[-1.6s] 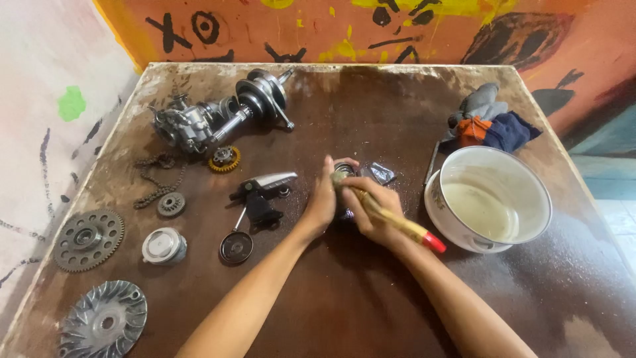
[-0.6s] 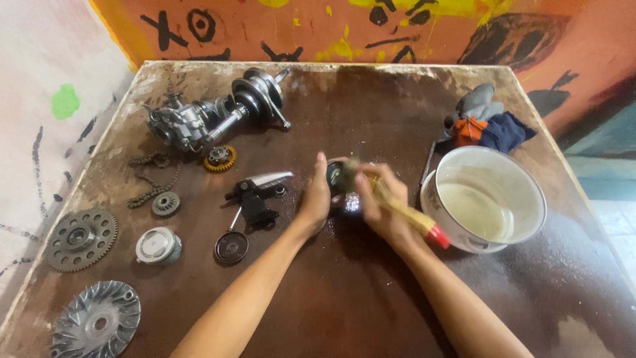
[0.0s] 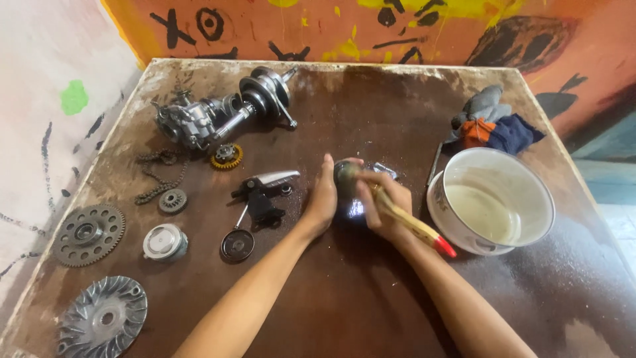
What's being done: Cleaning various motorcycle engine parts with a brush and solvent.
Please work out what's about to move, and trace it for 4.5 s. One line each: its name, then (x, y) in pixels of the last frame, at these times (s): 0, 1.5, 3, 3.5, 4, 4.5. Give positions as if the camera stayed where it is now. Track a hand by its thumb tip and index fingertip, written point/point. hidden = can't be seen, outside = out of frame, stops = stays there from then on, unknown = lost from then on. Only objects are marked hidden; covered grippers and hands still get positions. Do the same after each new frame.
wooden paintbrush with red tip: (397, 214) (405, 204) (147, 210) (88, 206) (122, 178) (500, 144)
large steel gear with holes: (89, 234) (89, 234) (89, 234) (97, 229) (57, 222) (196, 184)
round black cap with metal center: (345, 176) (353, 179) hidden (147, 232) stops
left hand: (324, 155)/(360, 163) (340, 157)/(369, 168) (162, 223)/(159, 218) (127, 238)/(101, 224) (54, 232)/(68, 221) (143, 157)/(216, 144)
right hand: (361, 184)/(360, 174) (365, 181)/(368, 176) (170, 220)/(181, 213) (111, 217)/(118, 213) (115, 197)/(129, 192) (462, 133)/(467, 148)

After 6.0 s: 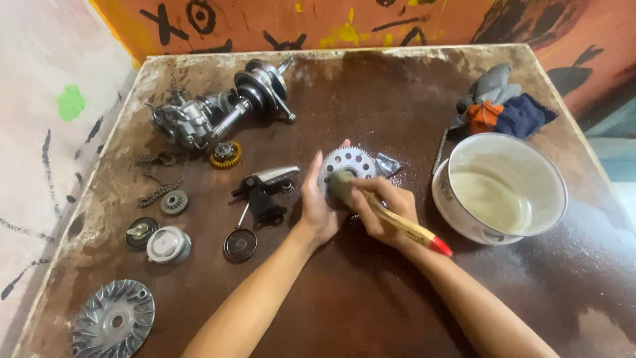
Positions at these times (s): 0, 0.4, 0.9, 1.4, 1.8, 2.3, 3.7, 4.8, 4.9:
wooden paintbrush with red tip: (391, 216) (397, 194) (390, 204) (389, 207) (386, 216) (385, 209) (384, 219) (375, 227) (387, 201)
large steel gear with holes: (348, 174) (345, 188) (339, 178) (330, 171) (331, 171) (339, 173) stops
left hand: (314, 155)/(348, 143) (327, 160)/(361, 159) (310, 158)/(340, 140) (297, 157)/(326, 135) (296, 155)/(327, 135) (308, 156)/(340, 139) (298, 155)/(331, 138) (304, 154)/(337, 140) (306, 154)/(338, 137)
right hand: (365, 180)/(367, 175) (359, 173)/(363, 164) (351, 185)/(351, 167) (351, 185)/(347, 169) (356, 187)/(354, 173) (357, 179)/(358, 162) (352, 190)/(350, 178) (346, 193)/(343, 182) (351, 179)/(350, 166)

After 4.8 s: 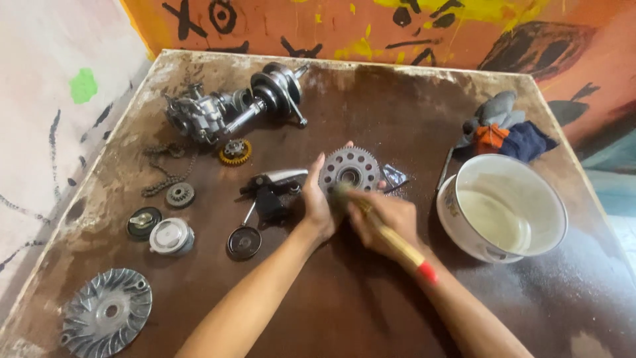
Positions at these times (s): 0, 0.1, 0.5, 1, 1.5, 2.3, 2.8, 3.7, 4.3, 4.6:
wooden paintbrush with red tip: (385, 232) (398, 207) (380, 225) (372, 227) (373, 230) (392, 214) (391, 212) (401, 207) (407, 200) (411, 196)
large steel gear with holes: (350, 176) (347, 176) (347, 175) (349, 171) (349, 176) (350, 177) (358, 178) (341, 174) stops
left hand: (319, 154)/(352, 143) (321, 154)/(353, 140) (316, 157)/(353, 159) (314, 179)/(337, 198) (318, 156)/(352, 145) (320, 157)/(351, 148) (330, 156)/(364, 151) (308, 157)/(339, 137) (304, 162)/(332, 142) (308, 160)/(337, 141)
right hand: (357, 196)/(355, 185) (363, 183)/(364, 170) (355, 192)/(361, 171) (360, 199)/(359, 182) (344, 225)/(346, 191) (378, 188)/(388, 180) (372, 193)/(378, 184) (375, 191)/(378, 185) (378, 186)/(381, 180) (386, 180)/(391, 174)

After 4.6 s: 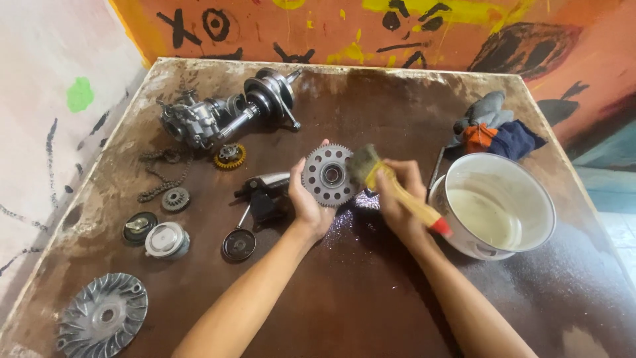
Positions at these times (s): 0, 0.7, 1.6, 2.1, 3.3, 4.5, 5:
wooden paintbrush with red tip: (401, 194) (392, 195) (380, 198) (380, 207) (385, 199) (384, 202) (395, 200)
large steel gear with holes: (331, 175) (334, 177) (340, 181) (342, 180) (344, 189) (340, 179) (332, 174)
left hand: (301, 160)/(329, 141) (309, 159)/(337, 142) (317, 157)/(346, 147) (312, 165)/(342, 154) (323, 162)/(351, 166) (314, 160)/(342, 145) (299, 160)/(325, 140)
right hand: (377, 179)/(382, 172) (364, 182)/(368, 173) (355, 183)/(362, 165) (352, 190)/(351, 170) (359, 184)/(360, 162) (361, 185)/(358, 166) (369, 184)/(367, 165)

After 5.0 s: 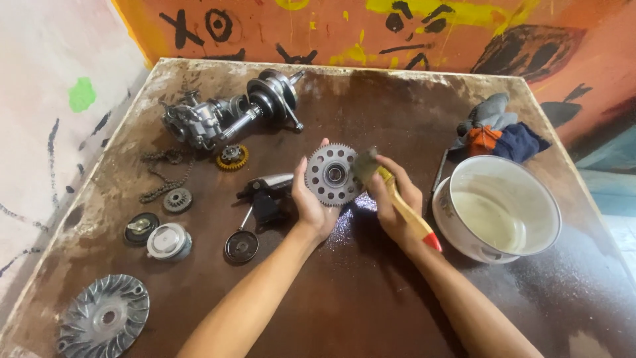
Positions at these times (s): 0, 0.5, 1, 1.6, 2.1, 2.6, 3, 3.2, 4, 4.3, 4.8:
wooden paintbrush with red tip: (397, 201) (395, 203) (399, 209) (397, 208) (395, 206) (389, 214) (401, 198) (400, 197) (398, 199) (385, 202) (384, 210)
large steel gear with holes: (334, 174) (332, 175) (336, 174) (334, 177) (332, 173) (332, 172) (334, 173) (339, 177) (348, 182) (345, 183) (344, 176)
left hand: (301, 160)/(327, 140) (300, 161)/(330, 142) (303, 158)/(333, 141) (301, 161)/(329, 142) (298, 159)/(326, 140) (297, 159)/(327, 141) (300, 158)/(329, 139) (308, 157)/(340, 140) (324, 156)/(354, 144) (324, 158)/(350, 145) (315, 158)/(345, 145)
right hand: (371, 184)/(369, 165) (365, 186)/(362, 168) (372, 189)/(365, 176) (373, 185)/(368, 169) (370, 186)/(368, 170) (367, 189)/(365, 170) (374, 180)/(374, 164) (372, 179)/(371, 164) (369, 181)/(366, 163) (358, 186)/(359, 164) (356, 190)/(355, 169)

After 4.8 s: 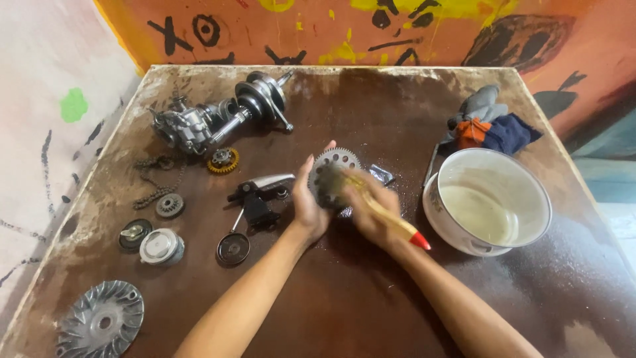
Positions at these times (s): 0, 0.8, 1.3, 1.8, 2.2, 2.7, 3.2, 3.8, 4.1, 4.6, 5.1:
wooden paintbrush with red tip: (376, 208) (374, 217) (378, 215) (392, 197) (374, 218) (388, 198) (385, 201) (382, 201) (382, 199) (363, 212) (361, 221)
large steel gear with holes: (335, 176) (321, 173) (321, 172) (325, 172) (324, 174) (331, 177) (330, 178) (335, 180) (335, 179) stops
left hand: (305, 159)/(336, 145) (287, 159)/(318, 138) (287, 158)/(317, 139) (292, 157)/(320, 139) (293, 158)/(326, 141) (300, 158)/(329, 142) (299, 159)/(329, 142) (310, 159)/(339, 146) (309, 160)/(335, 145) (305, 156)/(332, 141) (308, 157)/(337, 144)
right hand: (347, 190)/(346, 168) (347, 201)/(340, 187) (352, 193)/(347, 177) (362, 183)/(358, 165) (351, 194)/(345, 176) (358, 185)/(356, 168) (352, 188)/(349, 171) (349, 185)/(347, 166) (351, 185)/(349, 164) (337, 195)/(334, 172) (338, 195)/(338, 170)

